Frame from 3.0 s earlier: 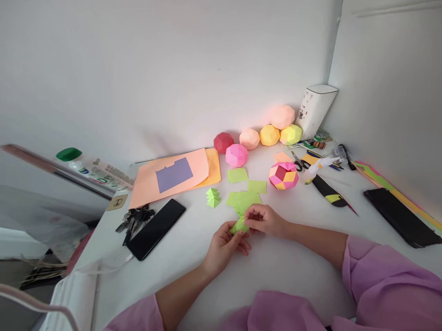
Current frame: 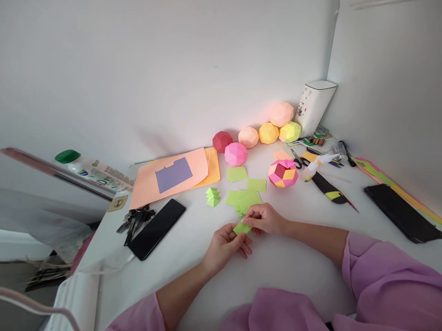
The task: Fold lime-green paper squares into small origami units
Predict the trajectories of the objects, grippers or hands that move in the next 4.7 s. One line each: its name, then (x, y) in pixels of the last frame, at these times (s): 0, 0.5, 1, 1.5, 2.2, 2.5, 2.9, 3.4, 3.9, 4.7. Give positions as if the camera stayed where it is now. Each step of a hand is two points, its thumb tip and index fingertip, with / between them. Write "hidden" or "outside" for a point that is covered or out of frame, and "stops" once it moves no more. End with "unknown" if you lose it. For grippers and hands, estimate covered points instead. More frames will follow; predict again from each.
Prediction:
lime-green origami paper: (242, 227) (241, 228) (240, 228) (241, 230) (238, 225) (239, 224) (241, 215) (239, 218) stops
left hand: (247, 232)/(246, 232) (249, 232)/(246, 238) (247, 233)/(244, 240) (248, 235)/(242, 242) (244, 231)/(241, 237) (245, 232)/(242, 237) (235, 224)/(235, 233) (229, 220)/(237, 231) (238, 223)/(237, 229) (234, 225)/(237, 224)
right hand: (244, 222)/(249, 223) (245, 223)/(248, 225) (245, 226)/(248, 226) (251, 236)/(250, 236) (246, 232)/(248, 231) (247, 229)/(251, 231) (247, 220)/(256, 219) (245, 224)/(244, 227) (246, 224)/(249, 229) (245, 225)/(241, 225)

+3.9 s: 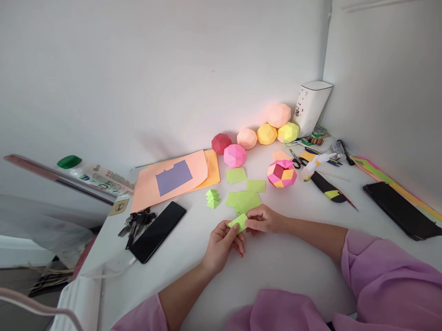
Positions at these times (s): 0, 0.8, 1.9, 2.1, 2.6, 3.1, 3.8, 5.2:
left hand: (237, 224)/(237, 230) (234, 226)/(237, 225) (238, 224)/(240, 226) (237, 223)/(238, 229) (238, 224)/(237, 232) (240, 228)/(242, 229) (245, 229)/(243, 233) (245, 230)/(243, 233)
right hand: (246, 225)/(249, 230) (245, 225)/(241, 226) (246, 225)/(239, 213) (248, 230)/(244, 222) (248, 236)/(242, 233) (245, 227)/(245, 227) stops

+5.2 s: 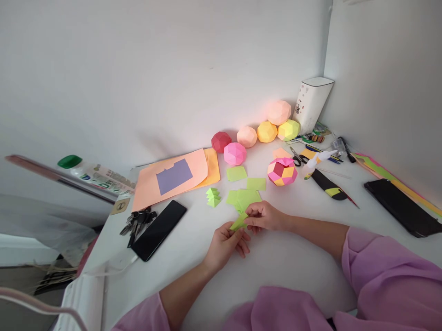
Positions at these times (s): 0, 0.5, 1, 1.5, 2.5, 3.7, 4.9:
lime-green origami paper: (238, 223) (238, 224) (241, 224) (241, 224) (244, 213) (247, 219) (238, 219)
left hand: (246, 228)/(244, 231) (246, 228)/(244, 232) (245, 230)/(244, 235) (246, 231)/(242, 235) (242, 228)/(240, 234) (247, 230)/(245, 229) (235, 218)/(235, 227)
right hand: (245, 222)/(247, 222) (245, 224)/(248, 222) (248, 231)/(242, 221) (252, 229)/(242, 218) (249, 221)/(246, 213) (243, 227)/(248, 224) (247, 230)/(241, 221)

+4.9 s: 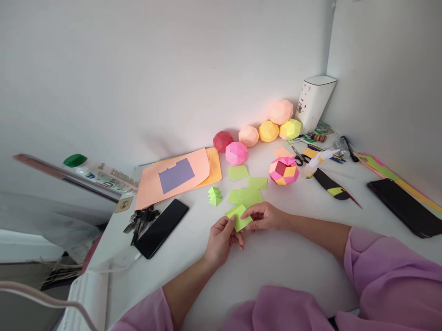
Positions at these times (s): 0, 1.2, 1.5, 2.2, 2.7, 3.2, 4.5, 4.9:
left hand: (236, 217)/(236, 226) (246, 225)/(244, 226) (246, 225)/(244, 227) (243, 224)/(242, 226) (243, 223)/(243, 223) (246, 226)/(243, 232) (245, 228)/(240, 234) (246, 229)/(243, 234)
right hand: (249, 229)/(242, 220) (246, 220)/(251, 219) (246, 219)/(251, 219) (246, 217)/(248, 211) (245, 216)/(250, 222) (245, 222)/(251, 224) (247, 224)/(254, 216) (246, 227)/(251, 228)

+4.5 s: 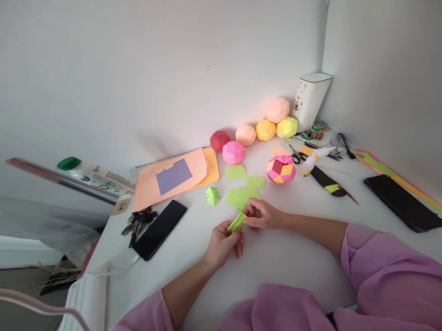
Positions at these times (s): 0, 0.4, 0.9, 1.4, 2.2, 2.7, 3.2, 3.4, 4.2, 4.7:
lime-green origami paper: (237, 222) (239, 223) (240, 217) (239, 217) (240, 214) (239, 214) (238, 216) (239, 220) (240, 219) (239, 222)
left hand: (243, 227)/(239, 233) (244, 228)/(241, 233) (240, 227)/(235, 233) (237, 222)/(227, 227) (237, 222)/(236, 216) (236, 225)/(234, 228) (237, 225)/(233, 226) (239, 232)/(232, 229) (238, 226)/(238, 217) (238, 228)/(242, 222)
right hand: (245, 223)/(252, 215) (244, 226)/(250, 227) (245, 219)/(253, 221) (244, 222)/(252, 221) (245, 224)/(241, 211) (245, 221)/(239, 210) (245, 215)/(250, 217) (245, 220)/(251, 221) (246, 222)/(249, 218) (244, 223)/(244, 218)

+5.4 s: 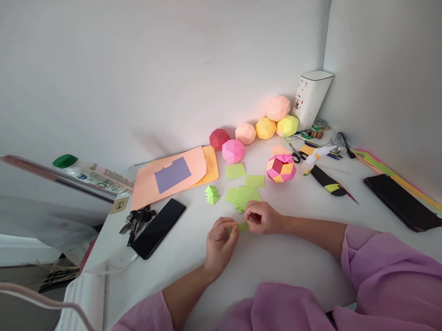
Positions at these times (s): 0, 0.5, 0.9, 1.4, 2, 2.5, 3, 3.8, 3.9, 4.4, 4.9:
lime-green origami paper: (240, 226) (241, 226) (240, 222) (238, 216) (240, 221) (241, 225) (239, 225) stops
left hand: (235, 227)/(238, 228) (237, 226)/(238, 230) (231, 223)/(233, 226) (230, 224)/(232, 227) (239, 228)/(238, 212) (242, 231)/(237, 221) (240, 231)/(243, 217) (241, 231)/(242, 213) (241, 230)/(242, 214) (241, 230)/(245, 222) (242, 230)/(247, 225)
right hand: (250, 223)/(251, 224) (247, 225)/(250, 225) (246, 219)/(252, 216) (245, 215)/(250, 213) (246, 220)/(247, 220) (246, 221)/(250, 221) (245, 224)/(250, 225) (246, 225)/(249, 223) stops

